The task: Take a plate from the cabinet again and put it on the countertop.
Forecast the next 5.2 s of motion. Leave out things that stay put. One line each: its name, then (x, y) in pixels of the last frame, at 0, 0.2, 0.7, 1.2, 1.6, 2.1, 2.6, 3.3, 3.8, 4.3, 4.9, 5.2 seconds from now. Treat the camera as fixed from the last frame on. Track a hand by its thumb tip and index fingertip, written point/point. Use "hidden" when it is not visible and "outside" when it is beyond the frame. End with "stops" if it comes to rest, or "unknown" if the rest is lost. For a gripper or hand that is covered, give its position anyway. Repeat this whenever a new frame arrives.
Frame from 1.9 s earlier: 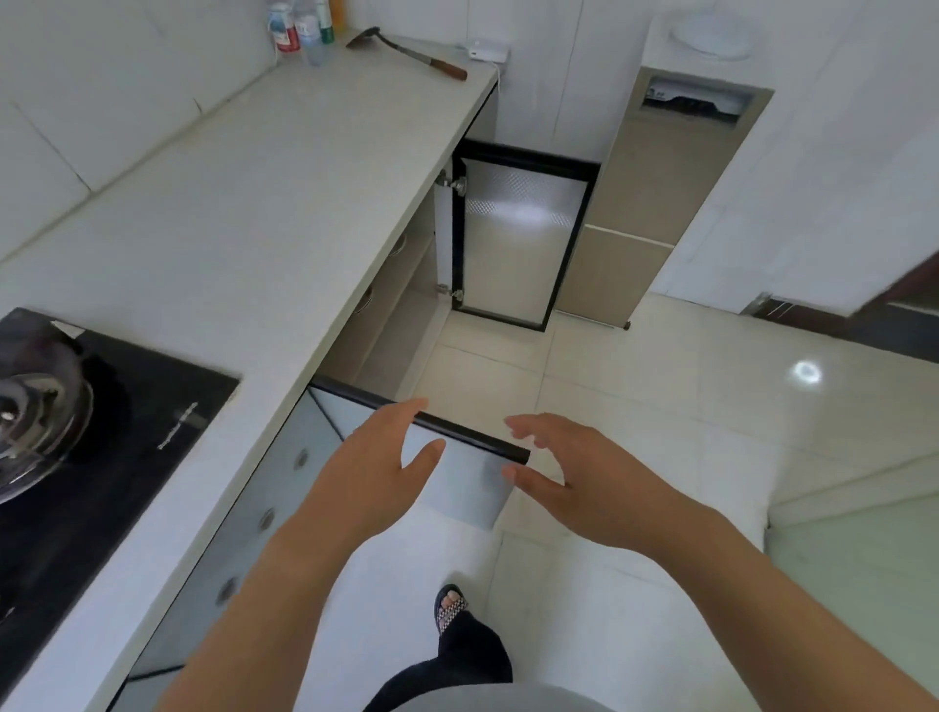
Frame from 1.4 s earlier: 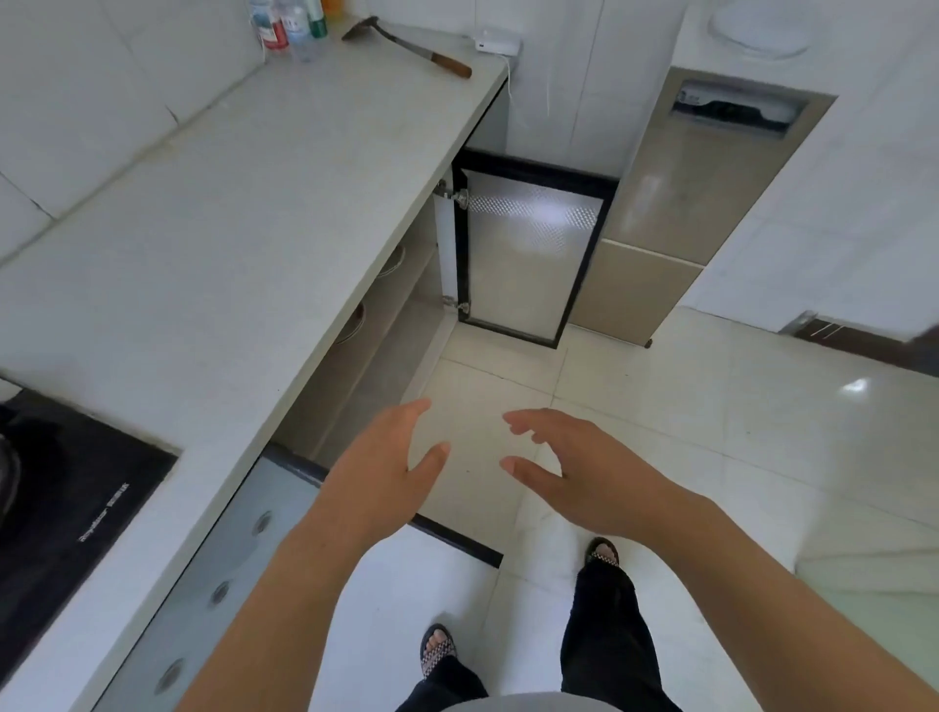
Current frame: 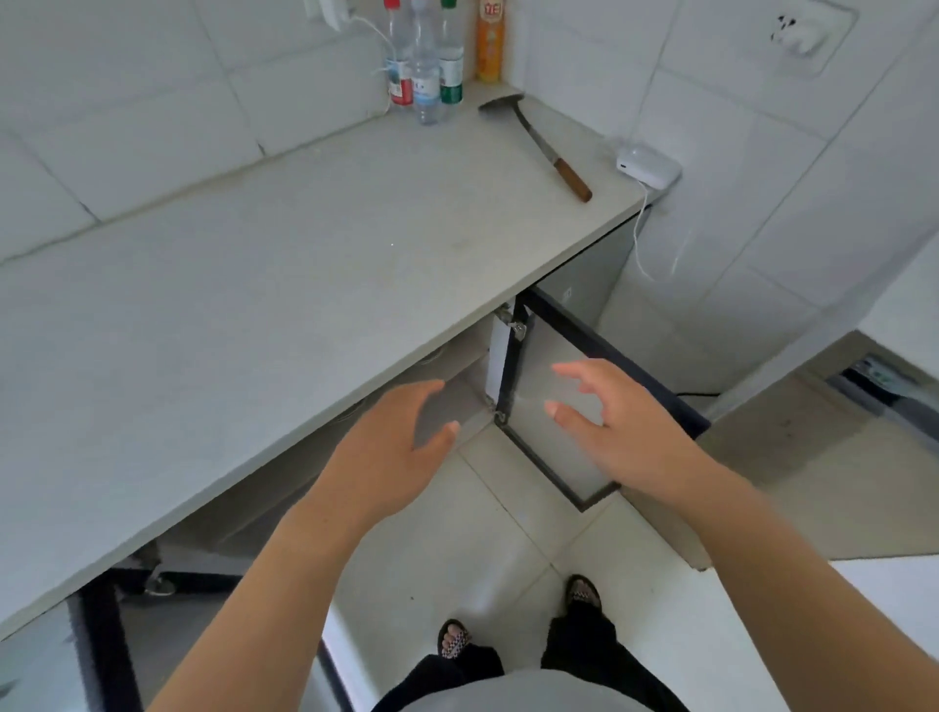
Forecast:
left hand: (457, 414)/(446, 367) (397, 390)/(376, 355) (387, 424)/(352, 407) (347, 476)/(324, 462) (353, 457)/(335, 440) (337, 451)/(321, 440) (313, 425)/(297, 421) (311, 417)/(304, 403) (314, 421)/(305, 407) (321, 434)/(308, 425) (324, 431)/(309, 418) (327, 437)/(314, 424)
right hand: (545, 397)/(546, 357) (481, 340)/(474, 306) (421, 378)/(401, 360) (385, 441)/(373, 425) (371, 436)/(362, 420) (370, 415)/(363, 397) (367, 387)/(368, 370) (360, 380)/(358, 368) (361, 384)/(356, 370) (369, 397)/(364, 381) stops

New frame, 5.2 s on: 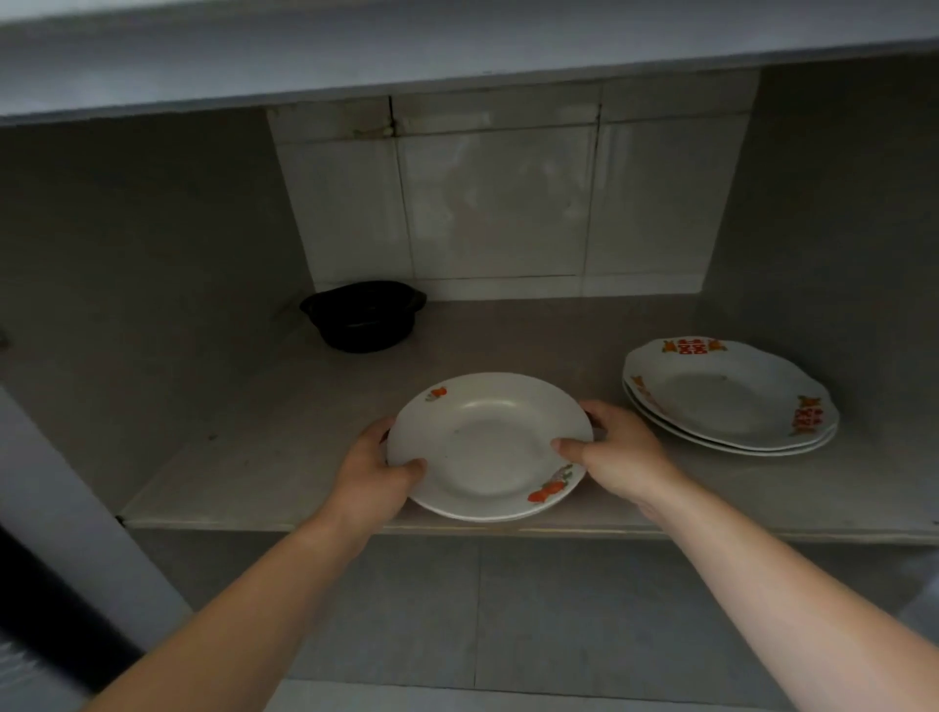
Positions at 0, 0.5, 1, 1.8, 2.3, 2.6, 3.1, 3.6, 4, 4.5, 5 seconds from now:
stack of white plates with orange fruit print: (490, 445) (487, 461) (440, 560) hidden hidden hidden hidden hidden hidden hidden hidden
left hand: (424, 460)/(418, 417) (412, 477)/(413, 430) (347, 589)/(343, 513) unknown
right hand: (552, 445)/(554, 410) (562, 467)/(555, 424) (530, 545)/(525, 477) unknown

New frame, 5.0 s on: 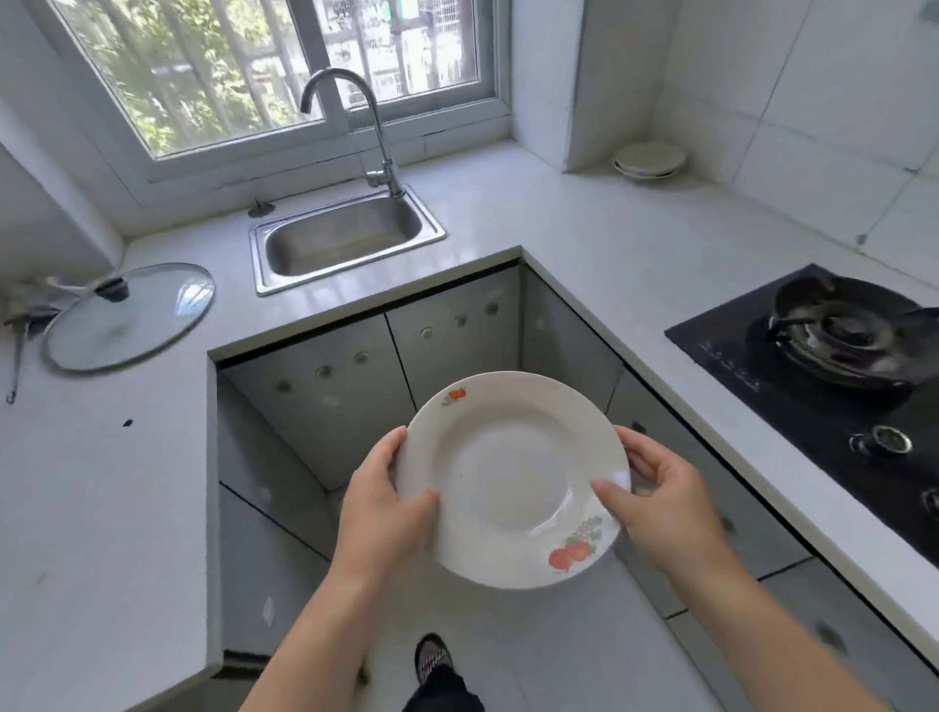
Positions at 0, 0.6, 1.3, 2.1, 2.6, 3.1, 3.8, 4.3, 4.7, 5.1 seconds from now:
stack of white plates with orange fruit print: (512, 479) (493, 274) (554, 190) (648, 150) (669, 152) (660, 142) (650, 148) stops
left hand: (428, 493)/(411, 422) (440, 267)/(437, 231) (513, 181)/(519, 158) (611, 135)/(624, 122) (637, 142)/(648, 129) (633, 133)/(636, 121) (624, 141)/(629, 132) (624, 143)/(627, 134) stops
right hand: (594, 485)/(601, 427) (543, 280)/(550, 247) (592, 189)/(605, 168) (680, 153)/(698, 132) (698, 155)/(709, 133) (689, 143)/(698, 125) (677, 150)/(681, 133) (678, 149)/(680, 138) stops

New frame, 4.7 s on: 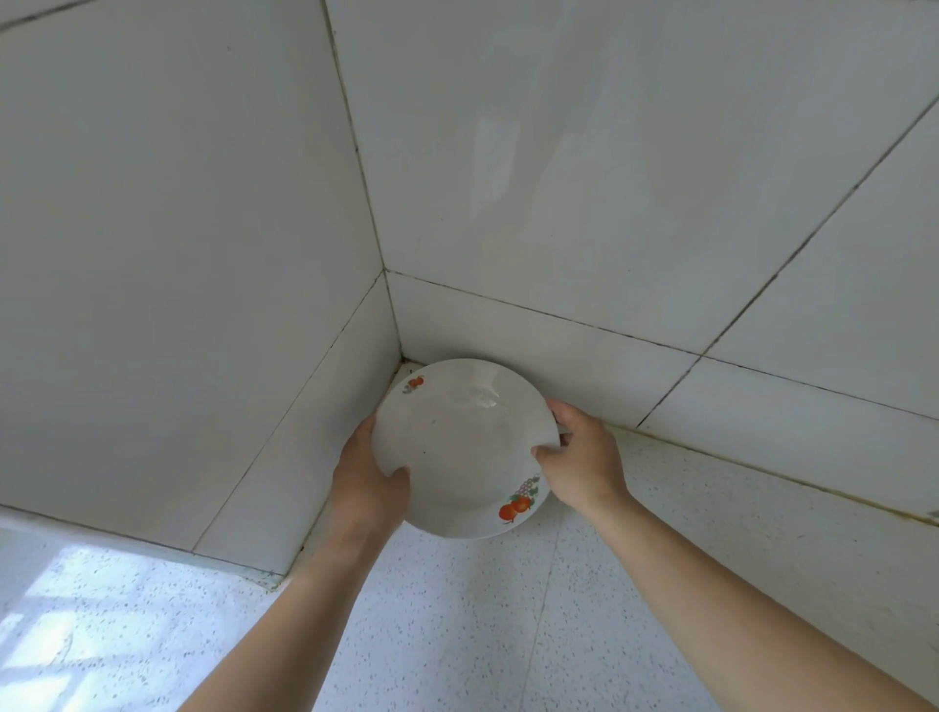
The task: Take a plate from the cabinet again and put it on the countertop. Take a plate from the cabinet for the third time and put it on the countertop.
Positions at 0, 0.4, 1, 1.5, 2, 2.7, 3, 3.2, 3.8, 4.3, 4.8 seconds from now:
left hand: (399, 467)/(377, 412) (398, 467)/(372, 418) (426, 484)/(398, 433) outside unknown
right hand: (544, 449)/(529, 403) (541, 449)/(531, 405) (554, 477)/(556, 432) outside unknown

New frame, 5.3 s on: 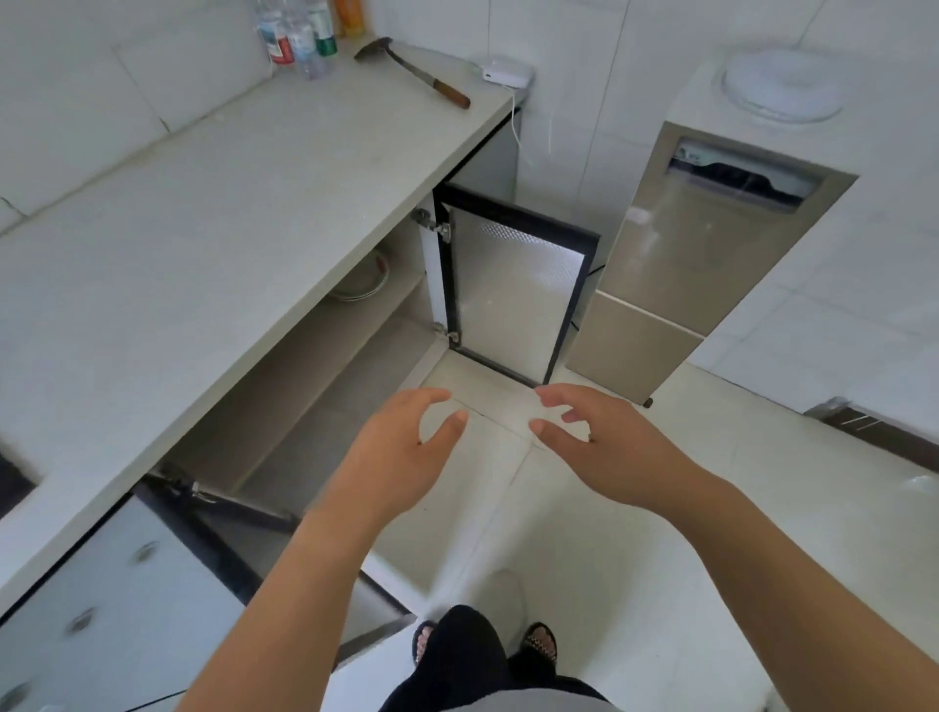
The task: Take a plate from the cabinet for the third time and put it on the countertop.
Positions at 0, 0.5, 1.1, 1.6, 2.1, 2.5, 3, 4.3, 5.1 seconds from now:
stack of scalloped plates with red and orange pattern: (359, 276) (359, 276) (359, 276) (359, 276) (359, 276) (359, 276) (359, 276) (371, 292) (374, 301)
left hand: (465, 406)/(456, 380) (479, 242)/(466, 235) (426, 192)/(406, 196) (415, 244)/(396, 246) (400, 300)/(387, 296) (387, 305)/(374, 301) (361, 297)/(346, 292) (361, 313)/(349, 302) (360, 321)/(348, 306)
right hand: (530, 416)/(530, 386) (533, 233)/(536, 214) (454, 175)/(444, 162) (427, 226)/(418, 216) (409, 286)/(405, 273) (402, 288)/(397, 276) (388, 265)/(389, 252) (388, 285)/(381, 276) (390, 291)/(382, 279)

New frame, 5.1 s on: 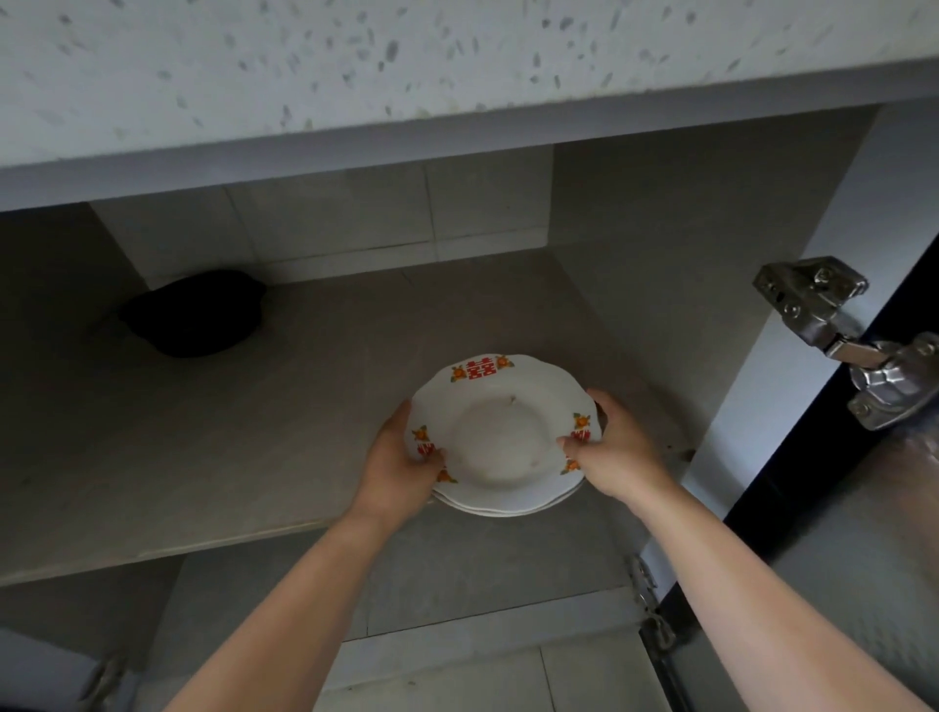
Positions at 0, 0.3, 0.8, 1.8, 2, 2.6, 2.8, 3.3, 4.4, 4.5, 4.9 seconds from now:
stack of scalloped plates with red and orange pattern: (502, 433) (502, 437) (495, 450) outside hidden hidden hidden hidden hidden hidden hidden
left hand: (442, 454)/(441, 405) (449, 454)/(445, 403) (443, 472)/(432, 420) outside/(60, 614) unknown
right hand: (562, 439)/(566, 399) (564, 440)/(565, 403) (562, 455)/(561, 407) (451, 693)/(450, 535) unknown

